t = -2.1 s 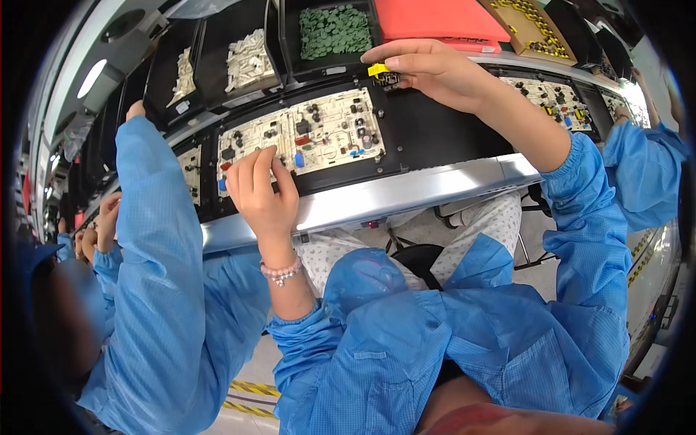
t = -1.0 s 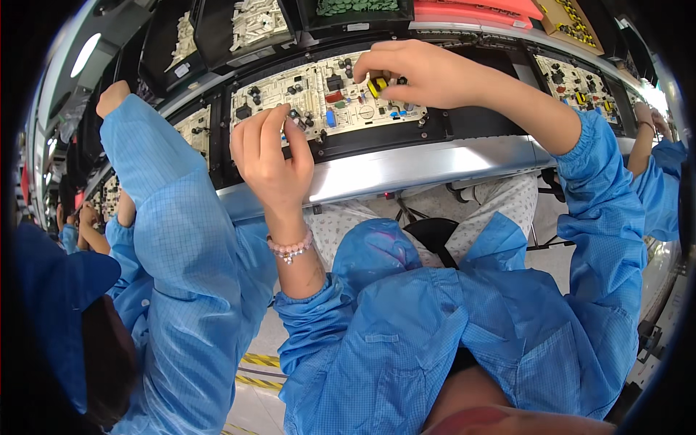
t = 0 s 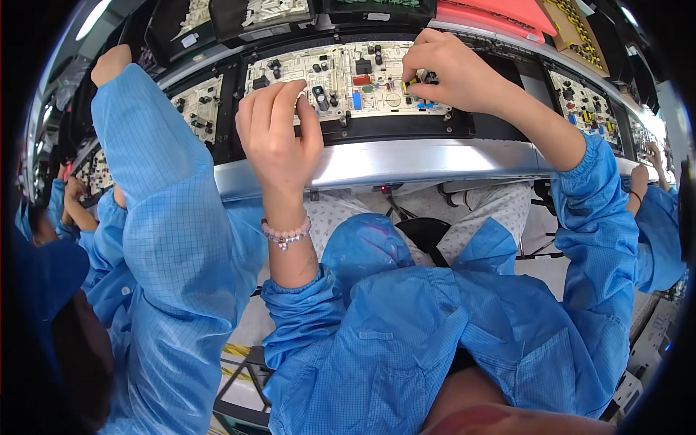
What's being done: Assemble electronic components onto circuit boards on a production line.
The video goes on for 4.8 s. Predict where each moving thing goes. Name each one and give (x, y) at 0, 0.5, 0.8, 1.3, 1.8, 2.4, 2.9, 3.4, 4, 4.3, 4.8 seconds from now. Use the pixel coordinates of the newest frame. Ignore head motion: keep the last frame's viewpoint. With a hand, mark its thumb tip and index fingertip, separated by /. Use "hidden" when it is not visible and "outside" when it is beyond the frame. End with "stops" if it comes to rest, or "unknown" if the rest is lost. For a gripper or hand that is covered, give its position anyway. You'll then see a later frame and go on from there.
yellow and black transformer: (411, 84) (430, 76) stops
gray block inductor: hidden hidden hidden hidden hidden hidden hidden hidden outside (455, 28) (460, 26)
white plastic connector: hidden hidden hidden hidden hidden hidden (298, 81) (266, 69) (258, 59) hidden hidden
left hand: (299, 100)/(302, 83) (298, 97)/(300, 78) (314, 94)/(299, 55) (320, 113)/(269, 71) outside (226, 2)/(225, 1) (293, 79)/(299, 72) (258, 70)/(262, 69) (253, 59)/(245, 63) (256, 66)/(248, 66) (268, 61)/(258, 60)
right hand: (416, 87)/(413, 78) (466, 64)/(458, 50) (486, 95)/(482, 78) (487, 104)/(482, 74) (491, 67)/(493, 33) outside outside outside (461, 3)/outside (470, 35)/(455, 21) (473, 34)/(454, 19)

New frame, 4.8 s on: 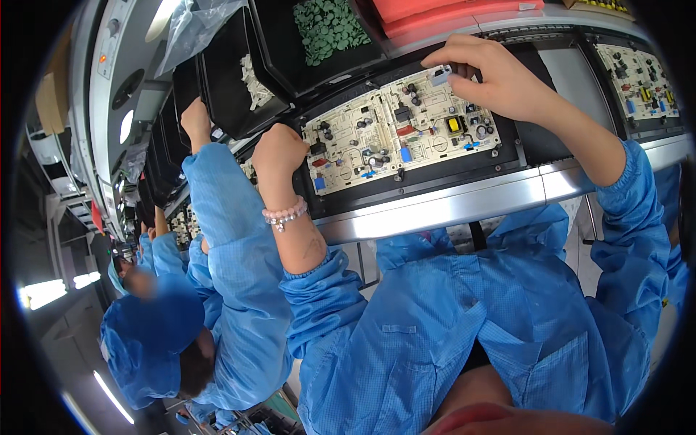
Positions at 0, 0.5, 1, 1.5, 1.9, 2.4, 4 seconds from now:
gray block inductor: (440, 76) (440, 98) (433, 89) (370, 134) hidden hidden (441, 124)
green disc component: hidden hidden hidden (321, 83) (323, 82) (322, 85) (355, 153)
left hand: (303, 147)/(295, 145) (370, 117)/(336, 63) (377, 100)/(337, 69) (315, 91)/(323, 77) (318, 89)/(322, 75) (318, 88)/(315, 80) (349, 161)/(349, 155)
right hand: (456, 81)/(433, 70) (452, 103)/(428, 92) (439, 91)/(419, 84) (383, 136)/(370, 134) (392, 121)/(384, 125) (400, 117)/(397, 118) outside

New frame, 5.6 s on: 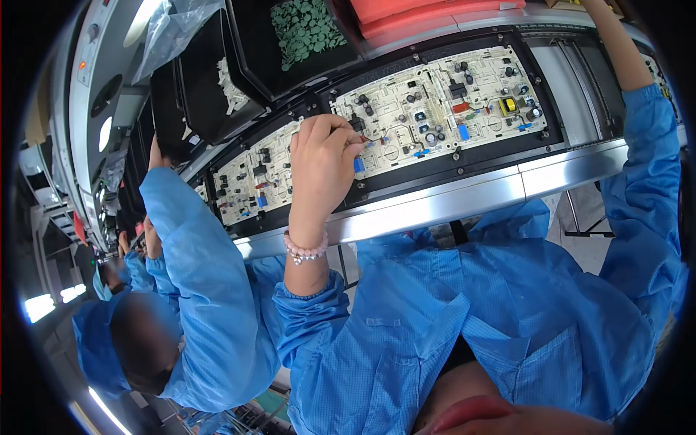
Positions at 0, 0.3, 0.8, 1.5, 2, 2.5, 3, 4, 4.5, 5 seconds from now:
yellow and black transformer: hidden hidden hidden (447, 106) (445, 101) (440, 117) (446, 108) (468, 109) stops
white plastic connector: hidden hidden hidden hidden (248, 96) (241, 88) (227, 86) (303, 198) (278, 156) hidden
left hand: (355, 147)/(355, 143) (356, 148)/(356, 144) (365, 151)/(363, 144) (253, 98)/(253, 93) (243, 101)/(240, 95) (238, 92)/(233, 90) (233, 89)/(224, 87) (306, 202)/(298, 193) (276, 154)/(267, 157) (279, 138)/(260, 135)

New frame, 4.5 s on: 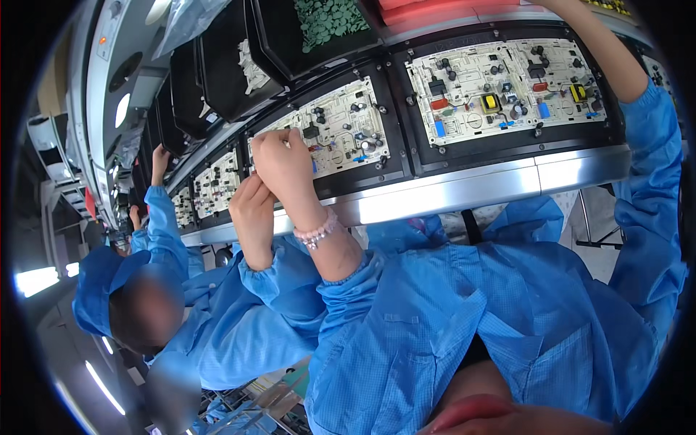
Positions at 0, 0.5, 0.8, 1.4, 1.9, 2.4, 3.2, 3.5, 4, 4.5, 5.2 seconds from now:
gray block inductor: hidden (460, 16) hidden hidden hidden (451, 32) (366, 96) hidden hidden hidden (394, 107)
left hand: (291, 125)/(282, 129) (296, 112)/(277, 108) (279, 118)/(267, 114) (285, 120)/(263, 109) (292, 122)/(270, 101) (502, 162)/(500, 153) (491, 182)/(487, 174) (492, 178)/(489, 170) (491, 173)/(489, 163) (491, 178)/(484, 174) (543, 210)/(542, 199)
right hand: outside (513, 14)/outside (464, 19)/(454, 3) (461, 19)/(448, 1) (466, 10)/outside (461, 45)/(452, 27) (383, 91)/(374, 96) (389, 87)/(384, 93) (390, 87)/(387, 83) (394, 91)/(387, 91) (388, 107)/(383, 106)

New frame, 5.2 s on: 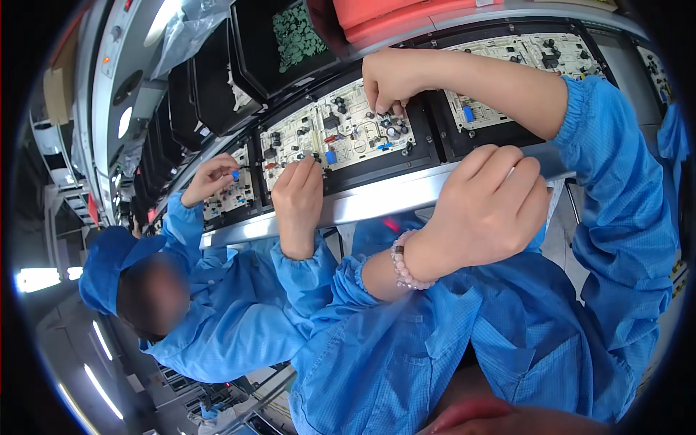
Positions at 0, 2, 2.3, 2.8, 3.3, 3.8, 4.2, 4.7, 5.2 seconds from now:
yellow and black transformer: hidden hidden (472, 27) (451, 100) (445, 94) (453, 104) (451, 110) (457, 95) (457, 95)
gray block inductor: (387, 110) (473, 76) stops
green disc component: hidden (303, 131) (439, 193) (423, 158) (427, 161) (425, 159) (419, 153) (407, 107) hidden
left hand: (529, 197)/(526, 185) (304, 143)/(292, 120) (436, 200)/(438, 185) (423, 163)/(419, 149) (428, 168)/(423, 155) (422, 165)/(421, 151) (411, 160)/(409, 148) (402, 111)/(402, 103) (395, 106)/(397, 103)
right hand: (383, 111)/(378, 111) outside (465, 44)/(452, 28) (475, 108)/(448, 92) (473, 100)/(451, 84) (478, 111)/(466, 94) (471, 115)/(474, 101) outside outside

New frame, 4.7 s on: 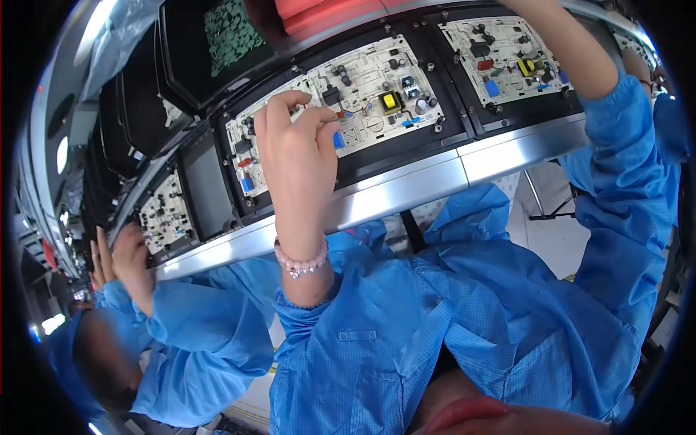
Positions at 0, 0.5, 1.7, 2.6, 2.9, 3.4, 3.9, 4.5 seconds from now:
gray block inductor: hidden hidden hidden (343, 108) (334, 81) (339, 110) (344, 121) (345, 121)
green disc component: hidden hidden hidden (206, 68) (238, 94) (265, 117) (272, 125) (267, 126)
left hand: (331, 125)/(330, 117) (322, 121)/(325, 116) (258, 53)/(256, 51) (206, 77)/(205, 64) (231, 97)/(234, 88) (263, 122)/(263, 114) (271, 131)/(269, 124) (262, 130)/(264, 121)
right hand: outside outside outside (348, 113)/(329, 103) (340, 92)/(330, 86) (351, 113)/(335, 105) (354, 119)/(340, 115) (355, 116)/(346, 112)

